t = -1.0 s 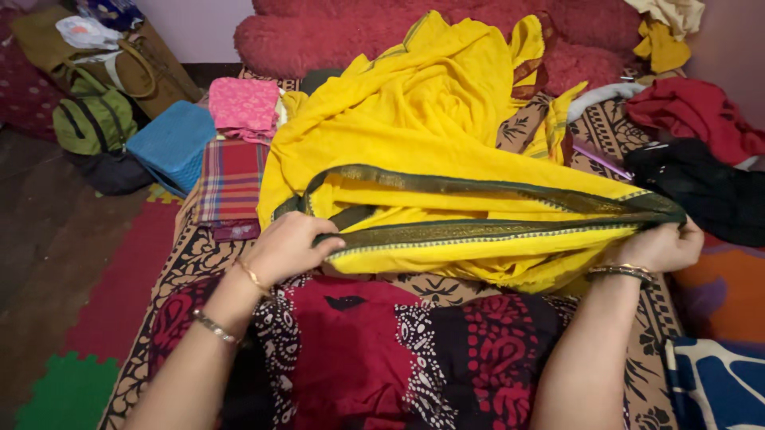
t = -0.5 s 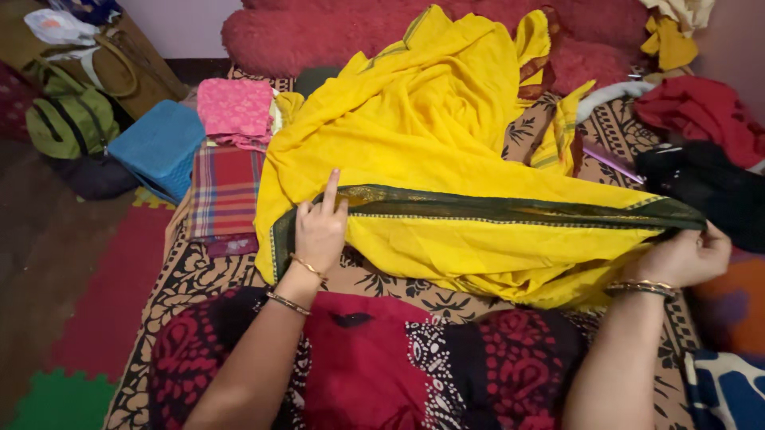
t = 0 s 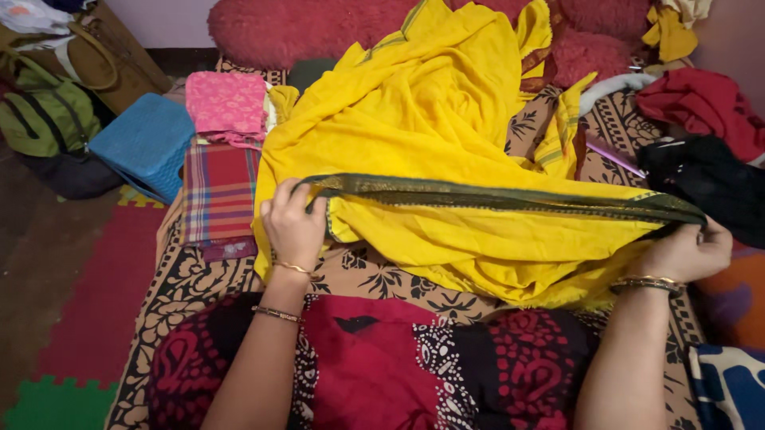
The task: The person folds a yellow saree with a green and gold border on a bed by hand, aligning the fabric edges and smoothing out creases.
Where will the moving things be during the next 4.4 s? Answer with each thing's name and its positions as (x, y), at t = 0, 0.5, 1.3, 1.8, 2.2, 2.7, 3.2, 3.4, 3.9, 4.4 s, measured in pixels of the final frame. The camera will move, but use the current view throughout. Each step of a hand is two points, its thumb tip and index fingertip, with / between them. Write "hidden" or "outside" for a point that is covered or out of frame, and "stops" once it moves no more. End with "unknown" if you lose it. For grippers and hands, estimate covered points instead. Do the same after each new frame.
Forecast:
yellow saree with green and gold border: (424, 155) (420, 151) (417, 154) (413, 152) (413, 151) (420, 152) (433, 153) (434, 153) (428, 161) (388, 125)
left hand: (318, 196)/(310, 188) (296, 189)/(291, 186) (309, 195)/(310, 191) (402, 237)/(404, 233) (408, 243)/(410, 232) (357, 221)/(362, 202) (298, 197)/(289, 178) (259, 200)/(256, 180) (146, 199)/(139, 193) outside
right hand: (691, 218)/(694, 216) (658, 210)/(662, 206) (626, 206)/(654, 191) (402, 250)/(400, 212) (420, 239)/(418, 226) (473, 215)/(470, 204) (593, 189)/(592, 181) (633, 192)/(629, 181) (690, 203)/(686, 190) outside

